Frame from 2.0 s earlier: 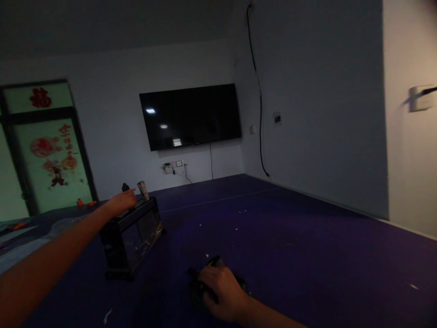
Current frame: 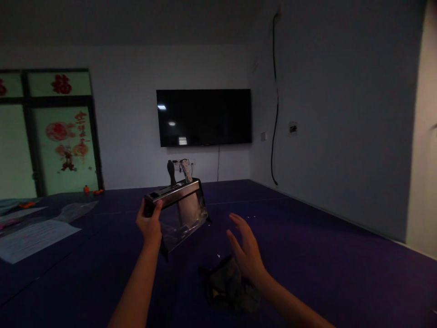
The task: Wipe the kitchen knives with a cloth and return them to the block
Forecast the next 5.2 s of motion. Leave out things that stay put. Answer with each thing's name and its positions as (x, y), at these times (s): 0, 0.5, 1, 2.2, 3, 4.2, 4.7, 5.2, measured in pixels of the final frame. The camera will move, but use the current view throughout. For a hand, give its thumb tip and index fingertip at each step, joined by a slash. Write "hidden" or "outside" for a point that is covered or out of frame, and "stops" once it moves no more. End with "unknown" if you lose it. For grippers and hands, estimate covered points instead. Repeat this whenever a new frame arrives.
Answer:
black knife block with clear sides: (178, 215) (219, 223) (257, 208) (276, 220) stops
steel cleaver with patterned handle: (188, 190) (234, 192) (266, 178) (279, 191) stops
left hand: (160, 202)/(147, 197) (189, 201)/(186, 192) (191, 198)/(191, 195) (173, 192)/(186, 200) (175, 196)/(183, 196) (220, 215)/(215, 231) (219, 219)/(211, 234) (224, 215)/(213, 231)
right hand: (230, 234)/(230, 218) (249, 196)/(241, 183) (271, 193)/(289, 181) (278, 207)/(310, 202) (292, 194)/(304, 181) unknown

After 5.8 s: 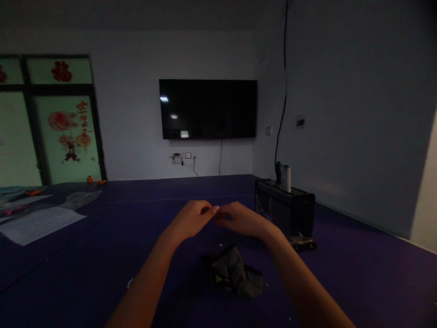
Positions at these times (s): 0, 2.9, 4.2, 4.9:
black knife block with clear sides: (285, 212) (194, 210) (163, 216) (166, 218)
steel cleaver with patterned handle: (287, 183) (216, 176) (175, 179) (175, 174)
left hand: (218, 208)/(213, 220) (171, 185)/(167, 179) (158, 198)/(130, 197) (166, 178)/(177, 181)
right hand: (218, 222)/(211, 221) (231, 187)/(234, 174) (231, 191)/(228, 194) (234, 265)/(225, 257)

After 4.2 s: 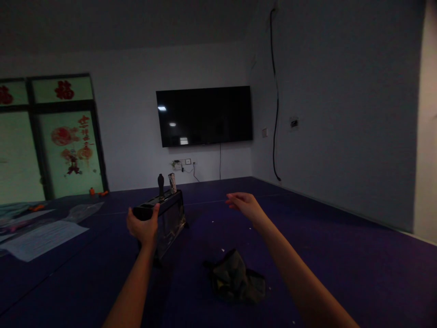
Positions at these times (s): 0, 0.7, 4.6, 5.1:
gray and yellow cloth: (236, 278) (234, 280) hidden (251, 279)
steel cleaver with patterned handle: (173, 187) (172, 183) (230, 264) (231, 255)
left hand: (158, 207)/(131, 207) (164, 187)/(174, 189) outside/(266, 320) (247, 315)/(260, 308)
right hand: (228, 196)/(225, 199) (234, 269)/(226, 262) unknown

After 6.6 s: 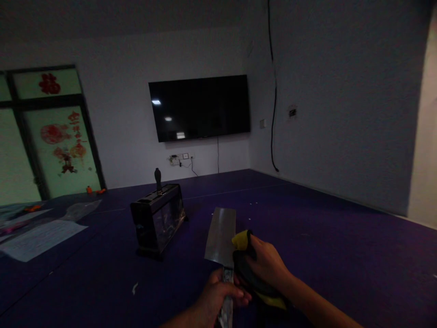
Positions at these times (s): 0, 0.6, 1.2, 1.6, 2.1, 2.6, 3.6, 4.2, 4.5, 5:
gray and yellow cloth: (253, 271) (251, 270) (251, 274) (250, 276) (251, 274) (250, 276) (247, 280) (248, 282) (249, 278) (249, 275)
left hand: (241, 294)/(236, 279) (242, 292)/(236, 281) (237, 275)/(236, 275) (237, 275)/(237, 276) (242, 281)/(241, 279) (239, 276)/(240, 278) (241, 284)/(241, 288) (243, 284)/(243, 291) (244, 289)/(241, 283) (241, 288)/(238, 282)
right hand: (248, 255)/(240, 243) (248, 259)/(233, 242) (248, 254)/(230, 241) (248, 256)/(227, 247) (249, 252)/(230, 244) (249, 260)/(227, 247) (241, 264)/(222, 262) (241, 266)/(224, 266) (246, 260)/(227, 257) (245, 256)/(228, 250)

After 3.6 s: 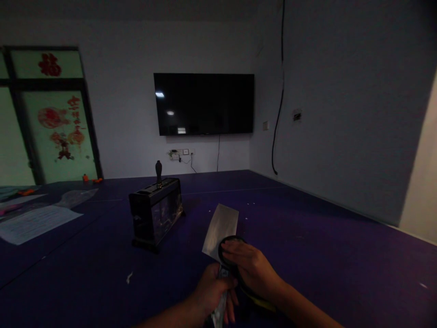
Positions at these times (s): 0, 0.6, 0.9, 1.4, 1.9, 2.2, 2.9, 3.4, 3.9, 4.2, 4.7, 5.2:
gray and yellow cloth: (244, 277) (244, 279) (246, 275) (246, 272) (245, 272) (244, 274) (244, 274) (247, 268) (244, 271) (247, 267) (248, 260) (245, 264)
left hand: (237, 280)/(237, 284) (239, 280)/(238, 287) (240, 285)/(237, 280) (237, 284)/(233, 278) (235, 284)/(232, 279) (236, 284)/(233, 278) (236, 284)/(233, 278) (236, 286)/(232, 275) (236, 284)/(233, 279) (237, 288)/(233, 277) (238, 287)/(232, 281) (236, 286)/(232, 277)
right hand: (239, 261)/(220, 258) (239, 262)/(221, 261) (243, 257)/(224, 253) (242, 253)/(225, 247) (243, 256)/(224, 247) (243, 261)/(223, 254) (245, 261)/(224, 252) (247, 251)/(230, 238) (244, 257)/(225, 251) (248, 248)/(231, 238) (251, 246)/(236, 224) (249, 247)/(231, 242)

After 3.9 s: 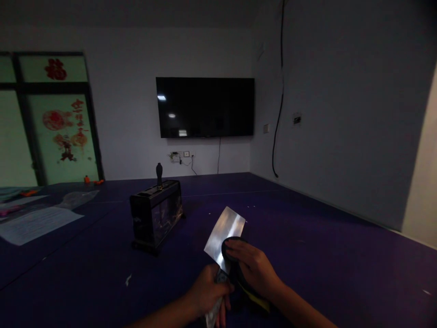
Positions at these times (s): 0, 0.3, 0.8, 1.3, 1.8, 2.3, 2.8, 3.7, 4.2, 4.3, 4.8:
gray and yellow cloth: (242, 274) (246, 270) (246, 263) (243, 267) (248, 259) (250, 257) (245, 265) (235, 263) (243, 271) stops
left hand: (234, 287)/(231, 282) (235, 291)/(231, 280) (236, 290)/(230, 284) (235, 290)/(231, 280) (234, 297)/(231, 289) (234, 299)/(232, 290) (234, 297)/(231, 288) (236, 292)/(231, 305) (234, 298)/(231, 293) stops
right hand: (242, 260)/(223, 254) (246, 251)/(229, 240) (250, 249)/(235, 227) (248, 250)/(229, 244) (255, 246)/(238, 230) (257, 246)/(242, 224) (250, 250)/(230, 238) (231, 271)/(215, 266) (242, 253)/(224, 246) (244, 253)/(225, 246) (240, 255)/(222, 250)

